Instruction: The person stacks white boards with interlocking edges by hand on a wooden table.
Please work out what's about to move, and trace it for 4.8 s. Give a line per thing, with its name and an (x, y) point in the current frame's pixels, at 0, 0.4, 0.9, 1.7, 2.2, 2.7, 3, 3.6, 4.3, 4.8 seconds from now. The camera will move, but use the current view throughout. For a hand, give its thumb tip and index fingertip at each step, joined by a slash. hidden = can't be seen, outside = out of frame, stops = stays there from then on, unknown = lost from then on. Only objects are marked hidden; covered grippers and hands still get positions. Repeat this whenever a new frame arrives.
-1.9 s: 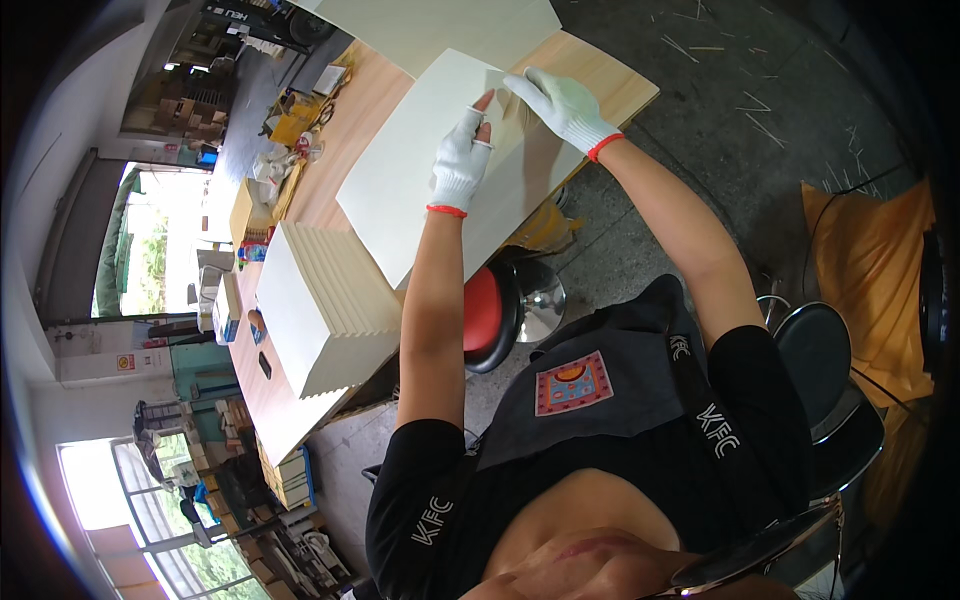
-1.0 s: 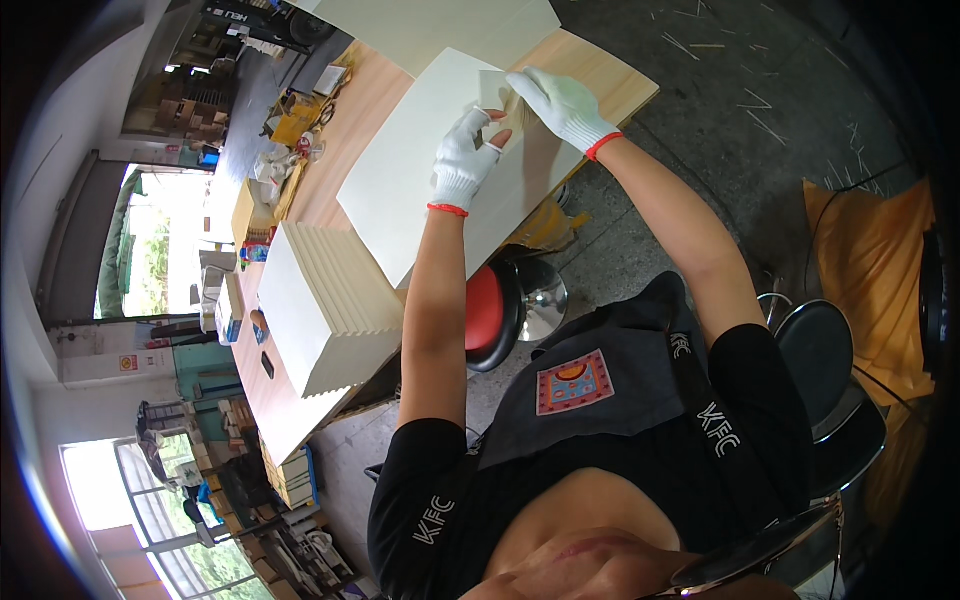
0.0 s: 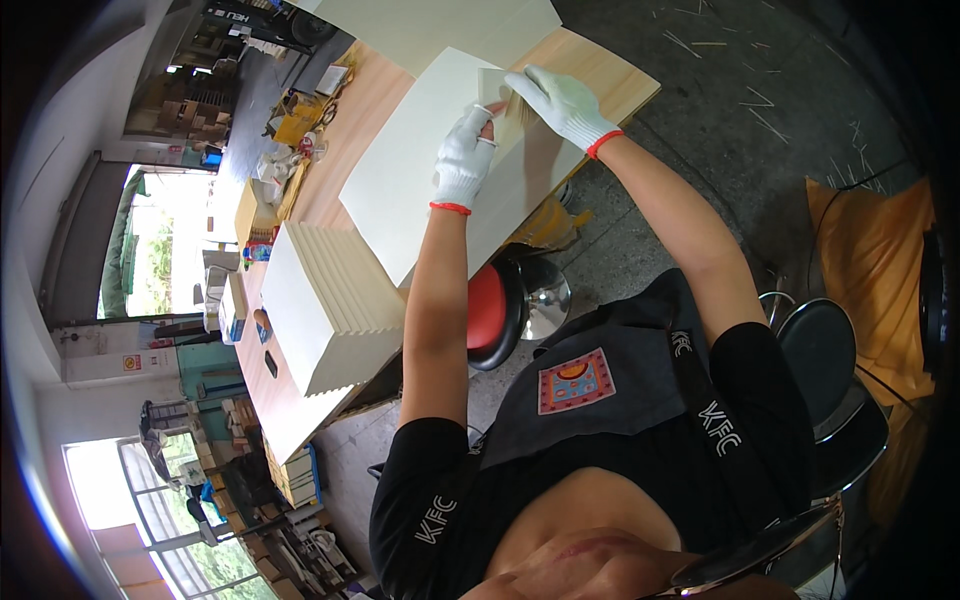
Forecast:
left hand: (493, 125)/(496, 110) (498, 128)/(494, 109) (496, 127)/(497, 107) (498, 129)/(503, 109) (511, 134)/(504, 114) (492, 127)/(495, 105) (493, 124)/(498, 112) (502, 131)/(497, 109) stops
right hand: (512, 81)/(522, 84) (510, 83)/(524, 86) (511, 85)/(523, 86) (513, 81)/(530, 86) (515, 80)/(532, 88) (529, 94)/(554, 90) (506, 95)/(523, 88) (519, 79)/(526, 78) (521, 86)/(517, 76) (516, 84)/(524, 81)

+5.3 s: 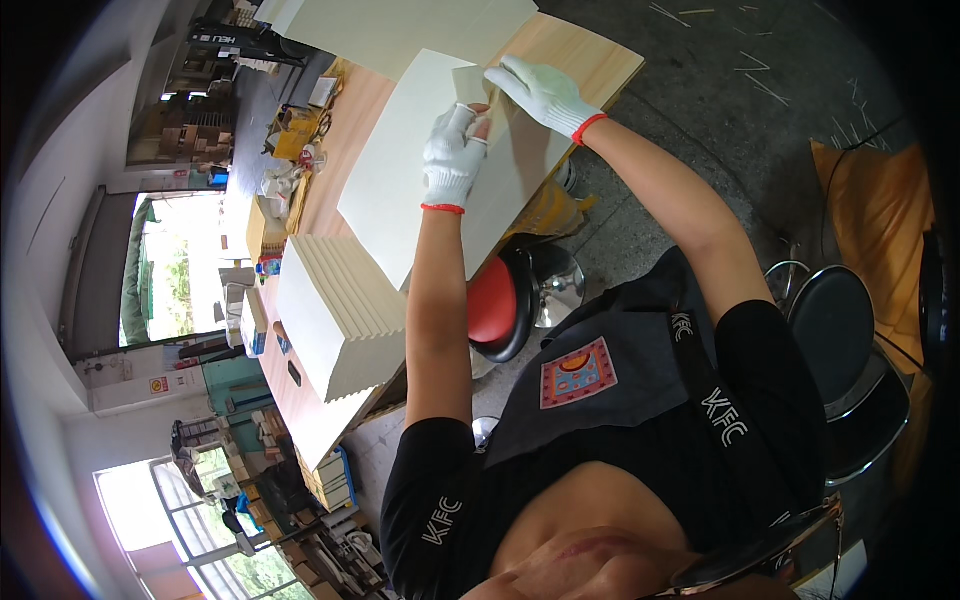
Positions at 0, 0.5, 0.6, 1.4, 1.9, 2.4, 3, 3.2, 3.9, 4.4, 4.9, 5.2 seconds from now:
bundle of white sheets: (403, 159) (403, 159) (402, 159) (403, 160) (404, 157) (409, 162) (339, 215) (281, 270) (296, 269) (233, 291) (264, 331) (284, 310)
left hand: (486, 124)/(481, 109) (491, 126)/(482, 106) (486, 124)/(479, 106) (483, 124)/(481, 109) (493, 128)/(482, 109) (480, 139)/(481, 99) (269, 208)/(269, 204) (245, 298)/(238, 289) (252, 310)/(249, 293) (187, 340)/(182, 320) (208, 374)/(192, 368) (281, 369)/(270, 366)
right hand: (492, 77)/(502, 73) (494, 77)/(504, 75) (492, 78)/(505, 78) (491, 79)/(507, 82) (494, 78)/(509, 79) (521, 59)/(541, 64) (403, 226)/(399, 177) (408, 296)/(384, 239) (428, 283)/(394, 240) (345, 307)/(301, 260) (229, 313)/(203, 286) (281, 295)/(280, 274)

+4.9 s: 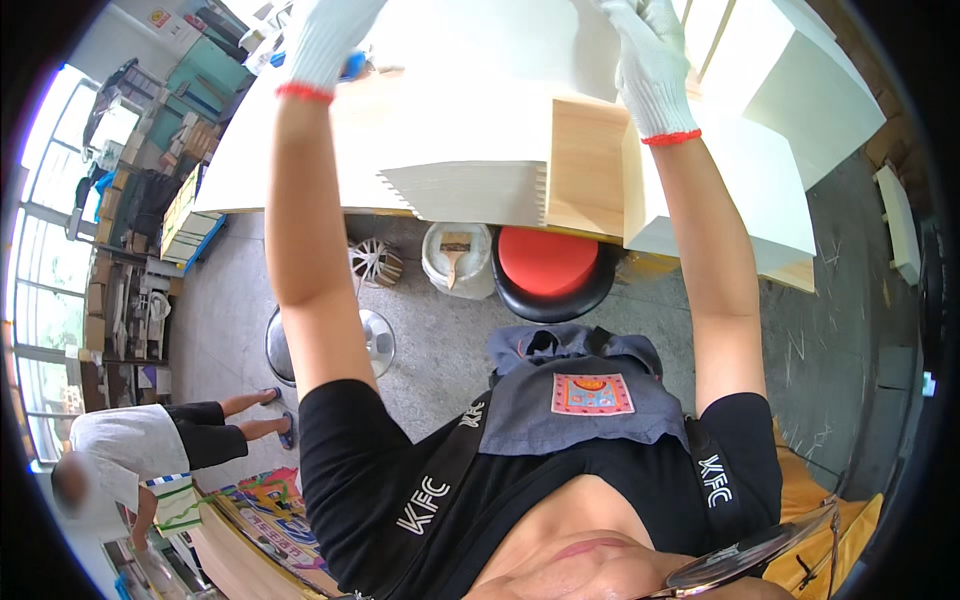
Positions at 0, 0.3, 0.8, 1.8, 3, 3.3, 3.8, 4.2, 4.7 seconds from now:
bundle of white sheets: (473, 37) (455, 51) (462, 89) (467, 95) stops
straight stack of white sheets: (727, 187) (727, 187) (727, 187) (727, 187) (725, 201) (782, 222) (794, 224) stops
left hand: outside (364, 86)/(350, 70) (390, 173)/(388, 144) (390, 172)/(377, 165) (607, 205)/(620, 211) (688, 218)/(699, 227) (643, 297)/(645, 301) (484, 360)/(484, 351) (383, 294)/(387, 285)
right hand: outside (526, 45)/(527, 32) (519, 165)/(526, 131) (534, 174)/(535, 153) (818, 277)/(804, 264) (857, 297)/(845, 280) (774, 356)/(762, 352) (597, 259)/(587, 257) (609, 219)/(614, 216)

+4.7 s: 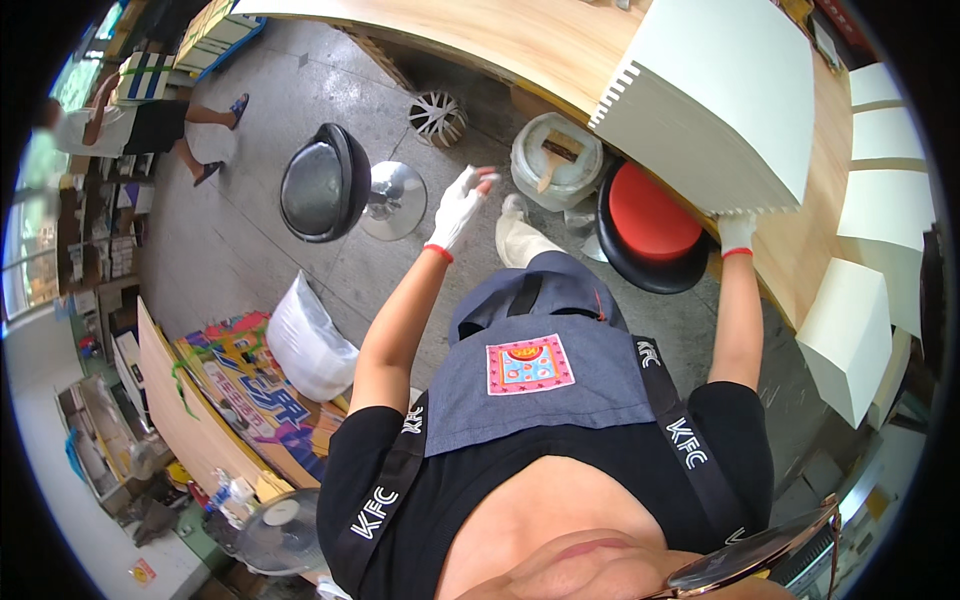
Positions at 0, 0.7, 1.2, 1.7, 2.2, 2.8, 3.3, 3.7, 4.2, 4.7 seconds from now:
bundle of white sheets: (727, 82) (727, 82) (739, 118) (695, 116) (583, 28) outside stops
staggered stack of white sheets: (702, 120) (702, 120) (679, 136) (640, 130) (546, 54) (542, 3) stops
left hand: (490, 183)/(494, 172) (598, 42)/(606, 29) (659, 32)/(663, 34) (648, 21)/(652, 27) outside (367, 9)/outside (354, 19)/(370, 1) (350, 17)/(365, 1) (371, 3)/outside outside
right hand: (722, 215)/(726, 214) (714, 260)/(713, 262) (673, 308)/(672, 309) (650, 282)/(650, 282) (619, 225)/(621, 225) (442, 189)/(442, 189) (422, 196)/(421, 197) (416, 224)/(416, 226) (455, 238)/(456, 239) (465, 104)/(479, 94)

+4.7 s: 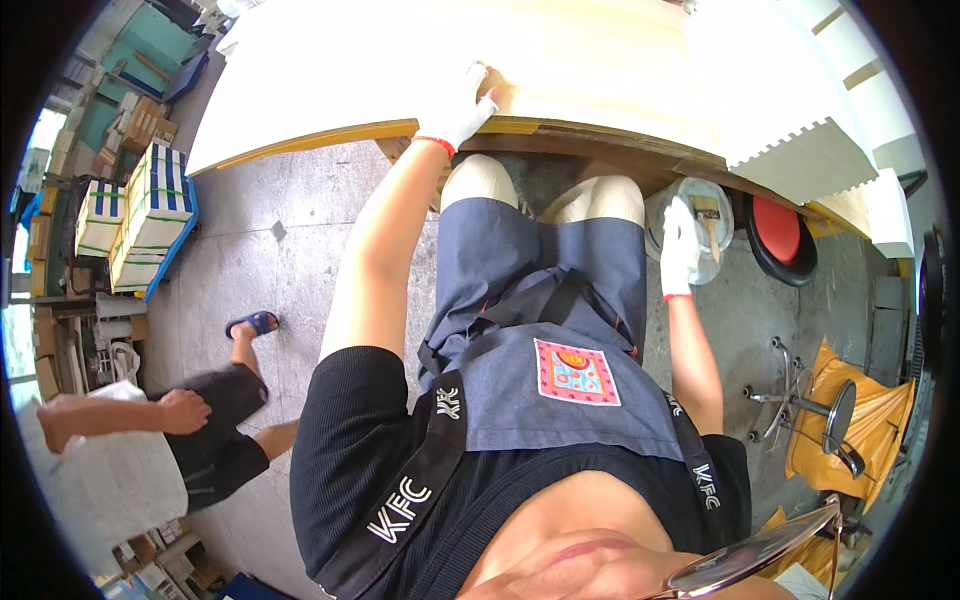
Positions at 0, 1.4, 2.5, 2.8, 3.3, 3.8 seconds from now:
left hand: (490, 91)/(481, 69) (487, 38)/(499, 22) (487, 3)/outside (490, 5)/outside (495, 6)/outside (500, 13)/outside
right hand: (670, 219)/(673, 201) (618, 90)/(627, 112) outside outside (624, 1)/outside outside

